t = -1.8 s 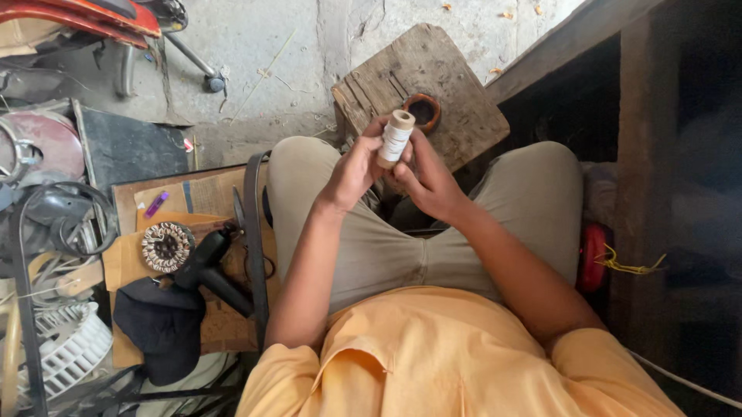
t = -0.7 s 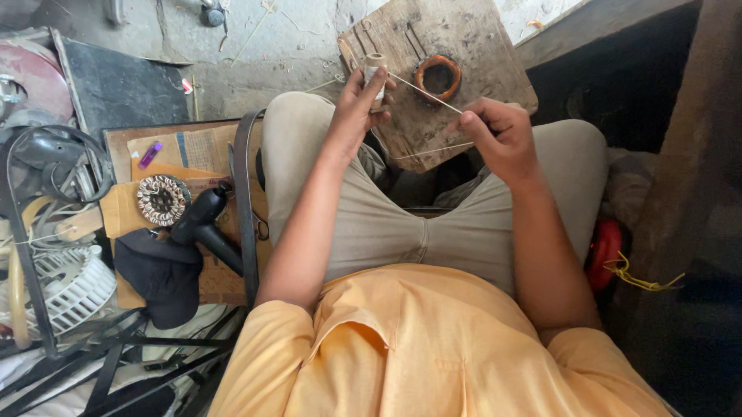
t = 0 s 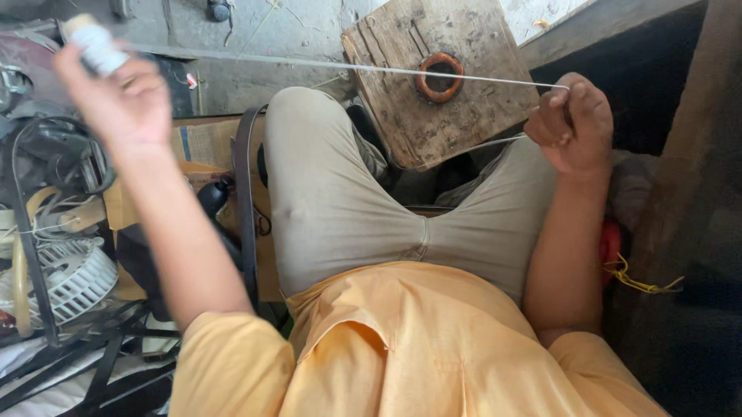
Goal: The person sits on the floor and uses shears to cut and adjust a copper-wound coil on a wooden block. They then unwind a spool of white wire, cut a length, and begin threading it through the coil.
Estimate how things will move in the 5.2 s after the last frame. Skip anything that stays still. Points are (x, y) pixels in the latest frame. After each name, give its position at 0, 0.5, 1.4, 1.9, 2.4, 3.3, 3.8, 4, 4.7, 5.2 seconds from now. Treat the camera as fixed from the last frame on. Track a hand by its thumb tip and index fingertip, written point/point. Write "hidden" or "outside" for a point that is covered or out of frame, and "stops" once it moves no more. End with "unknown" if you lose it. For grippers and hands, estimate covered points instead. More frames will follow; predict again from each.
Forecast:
spool of white thread: (95, 46) (94, 173) (418, 62) (427, 80) (413, 73) (376, 49) (426, 75) (405, 62) (393, 60) (417, 81)
length of white thread: (371, 68) (353, 126) (491, 87) (507, 85) (457, 102) (482, 89) (502, 87) (495, 86) (473, 95) (514, 89)
left hand: (69, 46)/(105, 48) (70, 166)/(87, 155) (432, 68)/(428, 40) (439, 94)/(432, 68) (423, 87)/(412, 68) (357, 15)/(356, 46) (412, 39)/(410, 62) (390, 28)/(382, 55) (378, 19)/(373, 49) (409, 38)/(396, 66)
right hand: (588, 90)/(558, 111) (572, 57)/(556, 62) (541, 75)/(526, 100) (462, 72)/(463, 51) (467, 75)/(473, 73) (549, 55)/(543, 84) (445, 110)/(449, 63) (436, 107)/(436, 108) (513, 69)/(503, 83) (438, 98)/(453, 57)

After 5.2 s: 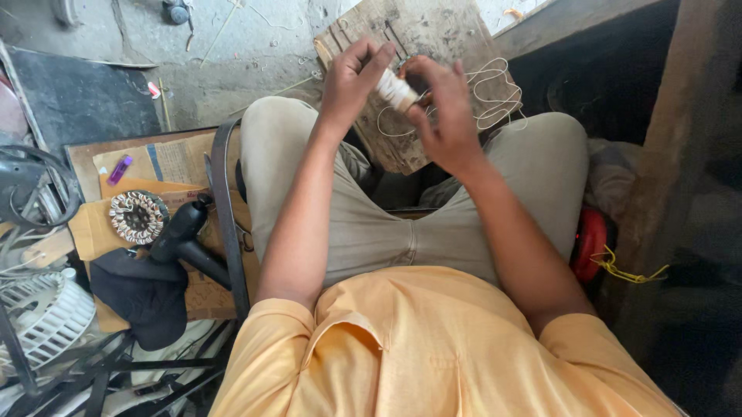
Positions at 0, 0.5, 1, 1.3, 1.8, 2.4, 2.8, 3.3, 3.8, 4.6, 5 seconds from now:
spool of white thread: (395, 90) (385, 74) (324, 46) (385, 84) (350, 59) (311, 63) (369, 123) (360, 167) (268, 182) (234, 192) (224, 196)
large metal shears: (220, 203) (220, 203) (220, 203) (220, 203) (220, 203) (220, 203) (220, 203) (220, 203) (220, 203) (220, 203) (219, 176)
length of white thread: (493, 95) (451, 97) (482, 97) (491, 97) (475, 79) (473, 99) (475, 117) (457, 128) (453, 137) (468, 111) (479, 98)
left hand: (384, 48)/(372, 76) (363, 38)/(363, 66) (293, 24)/(307, 46) (374, 47)/(368, 70) (327, 23)/(332, 56) (275, 31)/(282, 63) (340, 105)/(345, 125) (351, 171)/(357, 164) (287, 188)/(274, 179) (232, 201)/(231, 206) (232, 193)/(223, 196)
right hand: (418, 107)/(430, 66) (491, 61)/(477, 83) (590, 63)/(584, 51) (431, 105)/(448, 57) (460, 87)/(456, 105) (584, 54)/(567, 58) (406, 136)/(411, 97) (371, 171)/(374, 175) (362, 200)/(355, 184) (360, 201)/(347, 183) (375, 180)/(372, 170)

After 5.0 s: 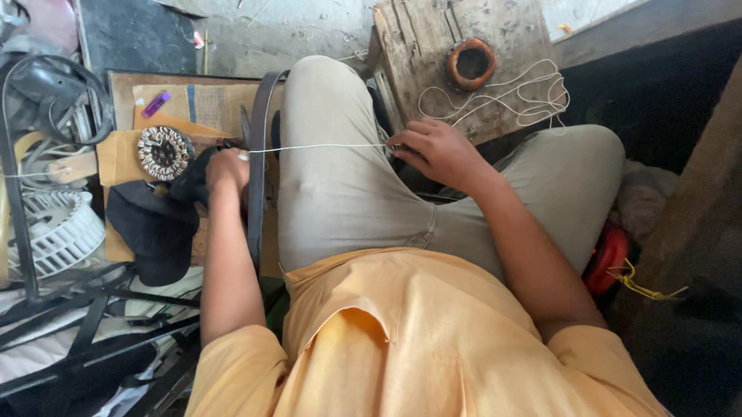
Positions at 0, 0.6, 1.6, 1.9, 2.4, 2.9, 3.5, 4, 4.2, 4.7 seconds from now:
spool of white thread: (242, 156) (266, 14) (426, 51) (419, 48) (397, 39) (394, 38) (410, 40) (420, 39) (420, 40) (414, 41)
large metal shears: (246, 130) outside (484, 35) (596, 28) (459, 55) (432, 84) (437, 80) (455, 73) (455, 74) (547, 56)
length of white thread: (510, 98) (487, 90) (530, 80) (500, 91) (513, 91) (510, 89) (516, 87) (514, 90) (514, 90) (479, 96)
left hand: (251, 155)/(242, 157) (297, 12)/outside (459, 60)/(451, 42) (453, 45)/(437, 58) (413, 14)/(414, 25) (407, 10)/(407, 15) (433, 22)/outside (446, 35)/(439, 50) stops
right hand: (400, 154)/(398, 143) (524, 91)/(525, 82) (495, 81)/(476, 66) (579, 56)/(580, 28) (493, 128)/(457, 105) (467, 147)/(434, 166) (467, 144)/(433, 144) (507, 130)/(450, 142) (509, 130)/(455, 145) (572, 112)/(523, 133)

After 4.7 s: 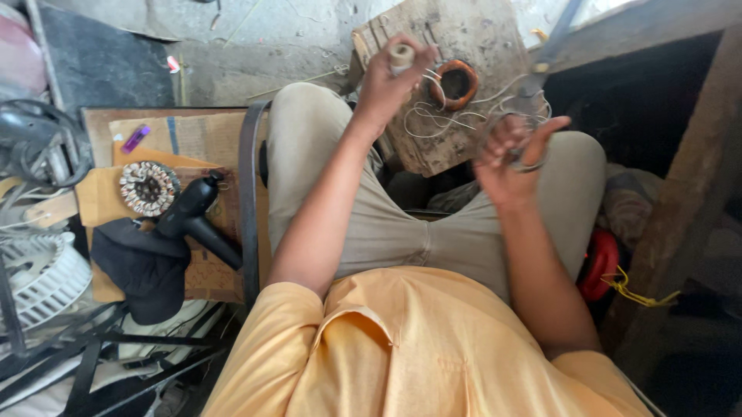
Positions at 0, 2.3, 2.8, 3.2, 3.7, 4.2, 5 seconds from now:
spool of white thread: (400, 58) (136, 216) stops
large metal shears: (538, 74) (448, 110) (430, 115) (438, 107) (441, 112) (415, 114) (228, 174)
length of white thread: (470, 112) (510, 102) stops
right hand: (563, 122)/(515, 146) (438, 145)/(449, 152) (429, 151)/(442, 154) (434, 141)/(449, 141) (432, 143)/(451, 151) (414, 166)/(427, 157) (441, 131)/(439, 127)

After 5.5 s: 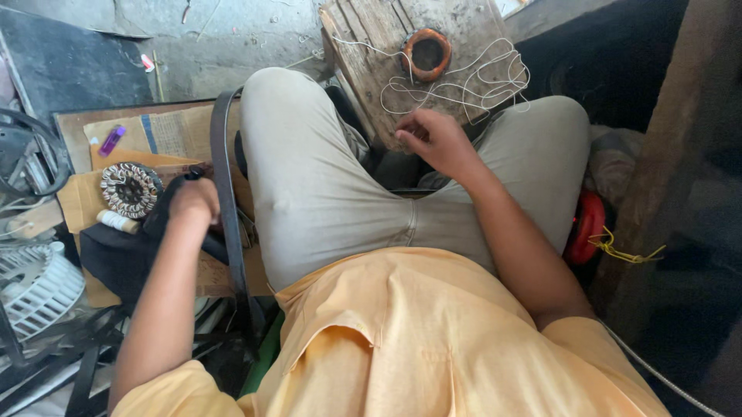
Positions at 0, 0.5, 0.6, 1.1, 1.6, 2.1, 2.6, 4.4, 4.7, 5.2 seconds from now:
large metal shears: (218, 202) (235, 221) stops
black gun-shaped power tool: (183, 199) (183, 199) (183, 199) (183, 199) (183, 199) (183, 199) (183, 199) (186, 229) (152, 261) (170, 230)
length of white thread: (478, 81) (478, 81) (478, 81) (481, 82) (500, 78) (537, 102) (502, 93) (582, 78) (564, 93) (488, 89)
left hand: (218, 193)/(210, 197) (340, 63)/(336, 33) (352, 57)/(349, 27) (354, 32)/(354, 24) (356, 32)/(344, 17) (188, 148)/(185, 156) (212, 202)/(200, 201) (195, 227)/(162, 200) (146, 277)/(124, 246) (166, 240)/(148, 219)
right hand: (399, 136)/(401, 129) (400, 149)/(404, 142) (401, 147)/(405, 141) (412, 128)/(414, 123) (394, 63)/(383, 40) (400, 68)/(400, 63) (436, 55)/(444, 62) (443, 37)/(452, 39) (423, 82)/(418, 51) (432, 48)/(426, 56)

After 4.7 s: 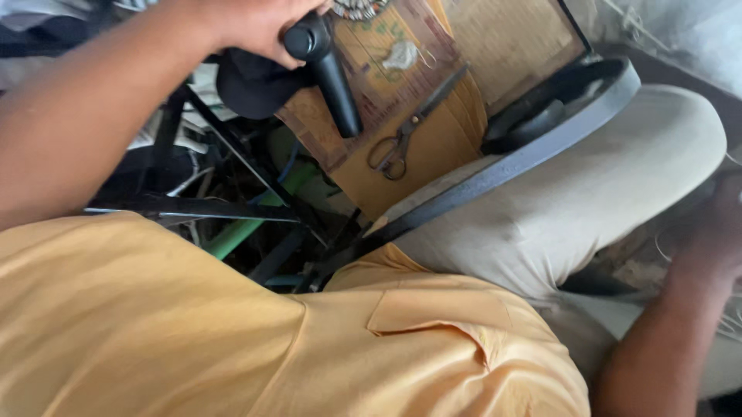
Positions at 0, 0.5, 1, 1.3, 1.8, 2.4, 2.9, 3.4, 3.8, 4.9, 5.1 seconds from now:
black gun-shaped power tool: (319, 58) (358, 47) (319, 75) (373, 84) (411, 51) stops
length of white thread: (728, 324) (663, 238) (673, 244) (657, 242) (658, 234) outside outside outside outside stops
left hand: (303, 69)/(326, 21) (351, 56)/(361, 16) (314, 78)/(330, 24) (384, 92)/(430, 35) (343, 50)/(339, 48) (332, 69)/(324, 68) outside outside outside outside outside
right hand: (684, 204)/(725, 184) (717, 184)/(696, 178) (712, 185)/(698, 182) (708, 178)/(698, 178) (720, 173)/(715, 176) outside outside outside outside outside outside

